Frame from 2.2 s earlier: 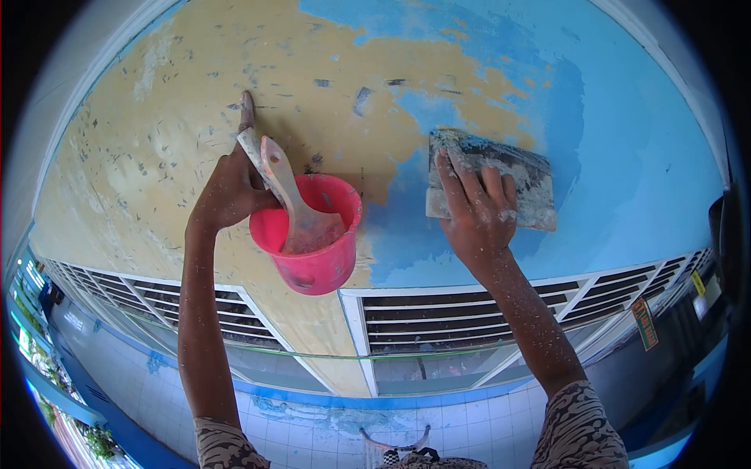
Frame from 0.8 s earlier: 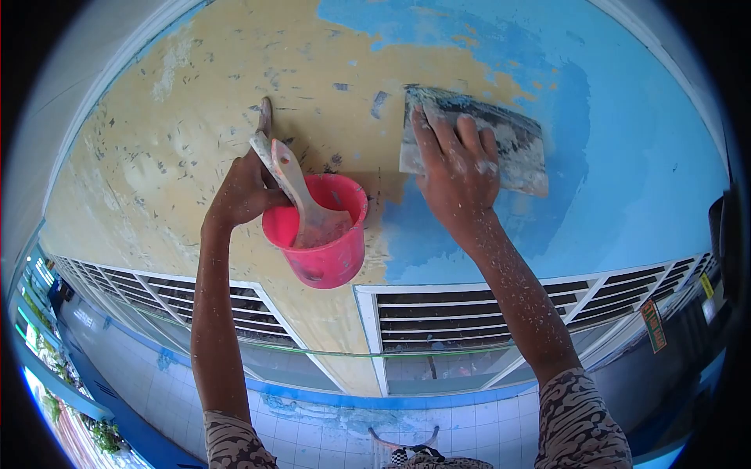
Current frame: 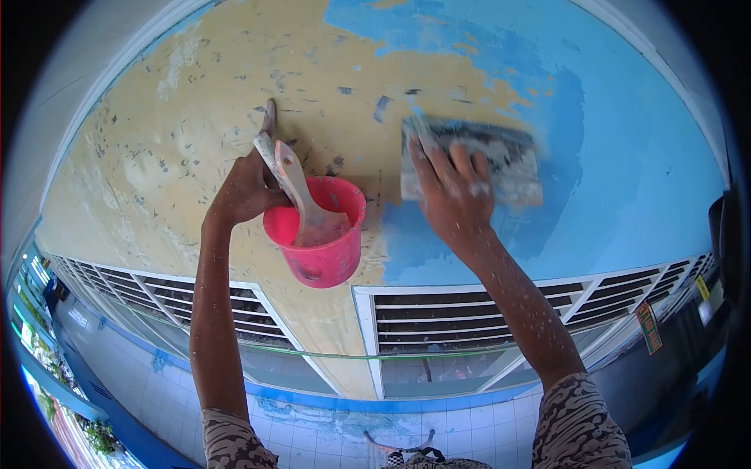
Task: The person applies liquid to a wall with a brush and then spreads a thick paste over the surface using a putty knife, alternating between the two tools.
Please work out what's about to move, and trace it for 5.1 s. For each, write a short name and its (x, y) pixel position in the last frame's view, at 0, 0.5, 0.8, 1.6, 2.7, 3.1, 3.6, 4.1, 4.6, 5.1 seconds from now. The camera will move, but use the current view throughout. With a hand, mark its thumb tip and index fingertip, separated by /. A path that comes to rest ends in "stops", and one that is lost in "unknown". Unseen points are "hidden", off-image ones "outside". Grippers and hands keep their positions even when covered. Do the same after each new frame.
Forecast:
wide metal putty scraper: (473, 161) (467, 152) (474, 167) (480, 155) (521, 162) (510, 185) (501, 154) (485, 185) (470, 169) (473, 181)
right hand: (434, 172)/(424, 147) (428, 165)/(418, 138) (438, 178)/(420, 150) (440, 171)/(428, 128) (487, 170)/(485, 137) (477, 187)/(471, 160) (466, 171)/(459, 128) (451, 191)/(436, 159) (432, 184)/(420, 145) (441, 192)/(422, 161)

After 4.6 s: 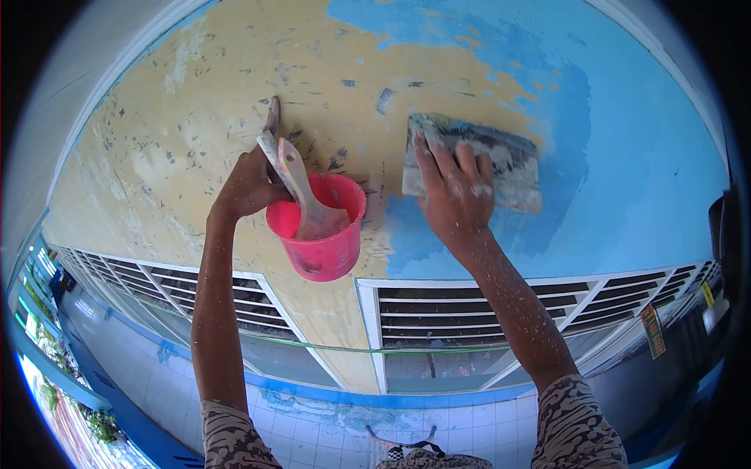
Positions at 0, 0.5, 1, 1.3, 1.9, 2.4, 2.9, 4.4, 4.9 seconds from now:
wide metal putty scraper: (473, 162) (476, 175) (457, 144) (466, 154) (489, 264) (491, 371) (466, 368) (426, 345) (423, 356)
pink plastic dipper with brush and tool: (317, 227) (316, 227) (315, 226) (317, 226) (324, 230) (337, 339) (390, 423) (416, 408) (412, 414)
left hand: (295, 198)/(286, 157) (292, 194)/(283, 153) (292, 200)/(284, 155) (293, 199)/(285, 154) (297, 201)/(287, 164) (314, 319)/(313, 277) (374, 405)/(373, 380) (391, 373)/(386, 360) (391, 380)/(391, 367)
right hand: (435, 177)/(423, 138) (444, 185)/(424, 154) (418, 153)/(403, 123) (428, 157)/(411, 125) (463, 276)/(453, 251) (500, 362)/(500, 347) (485, 359)/(488, 353) (452, 360)/(444, 350) (439, 382)/(435, 359)

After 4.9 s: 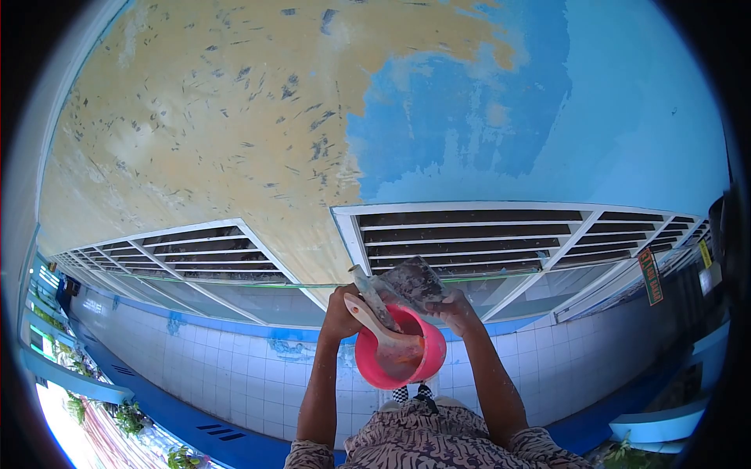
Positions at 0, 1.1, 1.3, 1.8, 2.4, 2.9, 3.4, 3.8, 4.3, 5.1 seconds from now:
wide metal putty scraper: (408, 285) (391, 283) (390, 278) (381, 277) (413, 291) (427, 302) (446, 299) (498, 310) (505, 320) (509, 323)
pink plastic dipper with brush and tool: (399, 348) (389, 342) (388, 341) (385, 337) (418, 346) (434, 361) (428, 358) (406, 340) (407, 312) (412, 266)
left hand: (375, 312)/(374, 298) (362, 303)/(356, 286) (363, 301)/(357, 285) (356, 299)/(352, 286) (394, 316)/(387, 302) (417, 331)/(408, 321) (404, 336)/(398, 334) (376, 336)/(374, 337) (385, 337)/(375, 317) (378, 260)/(377, 250)
right hand: (425, 312)/(422, 288) (395, 308)/(396, 304) (398, 326)/(396, 319) (427, 329)/(421, 322) (420, 308)/(411, 298) (427, 292)/(425, 308) (461, 300)/(458, 297) (527, 311)/(525, 304) (528, 328)/(525, 312) (537, 296)/(538, 284)

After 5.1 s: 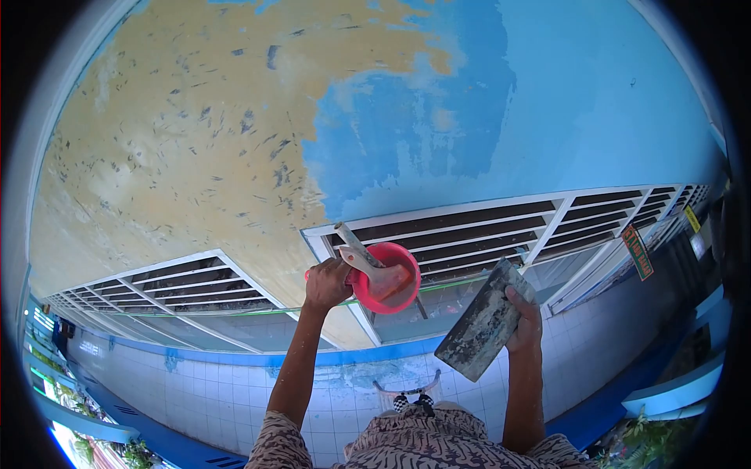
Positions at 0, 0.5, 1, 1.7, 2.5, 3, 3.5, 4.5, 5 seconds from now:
wide metal putty scraper: (485, 320) (495, 288) (487, 187) (447, 124) (433, 115) (424, 99) (422, 93) (415, 77) (420, 85)
pink plastic dipper with brush and tool: (385, 278) (332, 228) (290, 160) (281, 143) (277, 147) stops
left hand: (351, 276)/(349, 266) (288, 213)/(284, 203) (247, 136)/(231, 133) (245, 118)/(224, 117) (243, 118)/(224, 119) (244, 118)/(228, 119) (244, 119)/(238, 112) (245, 119)/(232, 118) (245, 119)/(233, 116)
right hand: (509, 289)/(510, 278) (525, 253)/(525, 245) (523, 154)/(530, 149) (476, 85)/(491, 82) (467, 81)/(483, 79) (465, 65)/(479, 63) (460, 57)/(475, 57) (456, 41)/(469, 37) (456, 46)/(469, 43)

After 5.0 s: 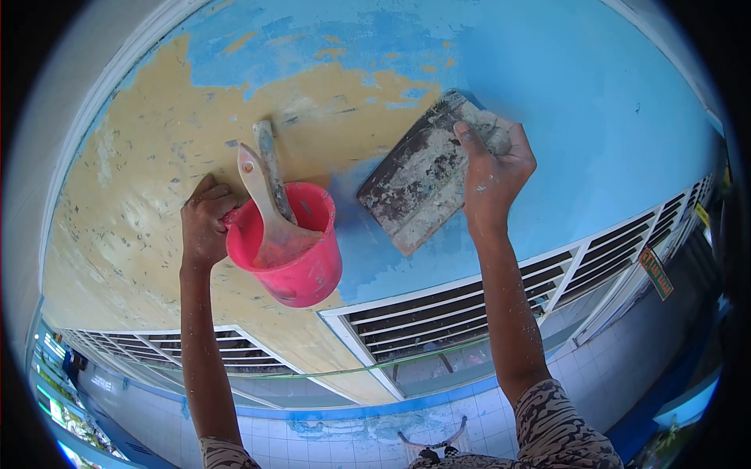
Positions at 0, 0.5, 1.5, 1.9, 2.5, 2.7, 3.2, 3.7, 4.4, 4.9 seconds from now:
wide metal putty scraper: (427, 172) (408, 171) (405, 173) (408, 173) (391, 162) (380, 153) (435, 161) (414, 135) (405, 123) (395, 135)
pink plastic dipper with brush and tool: (286, 244) (287, 244) (290, 244) (293, 243) (294, 244) (291, 245) (288, 250) (277, 250) (280, 248) (271, 256)
left hand: (249, 213)/(236, 210) (245, 212)/(229, 216) (241, 213)/(231, 216) (244, 211)/(232, 216) (243, 211)/(230, 215) (244, 212)/(231, 216) (236, 221)/(228, 222) (228, 224)/(220, 230) (231, 226)/(223, 228) (222, 228)/(211, 237)
right hand: (462, 123)/(475, 116) (443, 116)/(453, 109) (426, 115)/(434, 105) (424, 115)/(431, 103) (397, 96)/(407, 82) (387, 89)/(402, 73) (450, 99)/(461, 89) (436, 69)/(444, 59) (425, 56)/(436, 44) (412, 58)/(420, 48)

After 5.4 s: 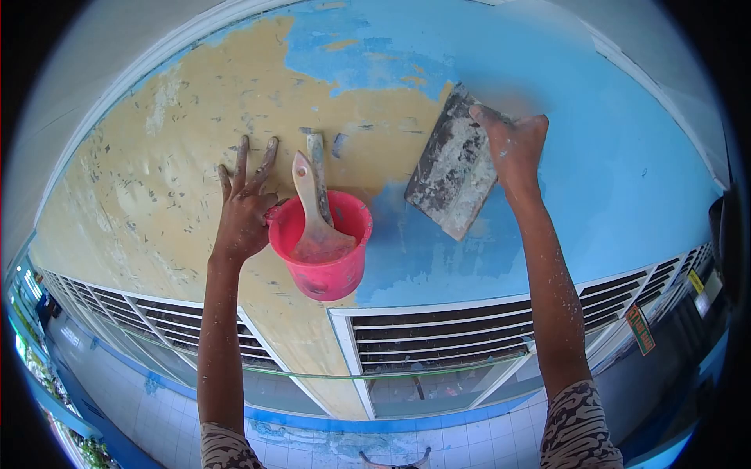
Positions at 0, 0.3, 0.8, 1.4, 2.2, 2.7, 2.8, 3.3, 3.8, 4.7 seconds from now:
wide metal putty scraper: (455, 162) (454, 163) (433, 140) (407, 131) (416, 148) (394, 138) (399, 143) (412, 161) (419, 163) (477, 260)
pink plastic dipper with brush and tool: (322, 245) (322, 246) (323, 248) (322, 249) (313, 253) (308, 255) (308, 255) (308, 255) (306, 257) (298, 258)
left hand: (280, 212)/(277, 209) (283, 209)/(274, 212) (292, 212)/(293, 199) (285, 213)/(291, 200) (277, 217)/(282, 204) (273, 222)/(278, 206) (272, 222)/(276, 208) (272, 222)/(276, 208) (274, 221)/(276, 211) (273, 216)/(269, 212)
right hand: (474, 108)/(482, 103) (474, 104)/(481, 96) (454, 81)/(458, 74) (425, 65)/(432, 58) (422, 79)/(429, 72) (406, 68)/(411, 59) (414, 76)/(419, 67) (425, 92)/(430, 81) (442, 97)/(444, 86) (507, 236)/(514, 238)

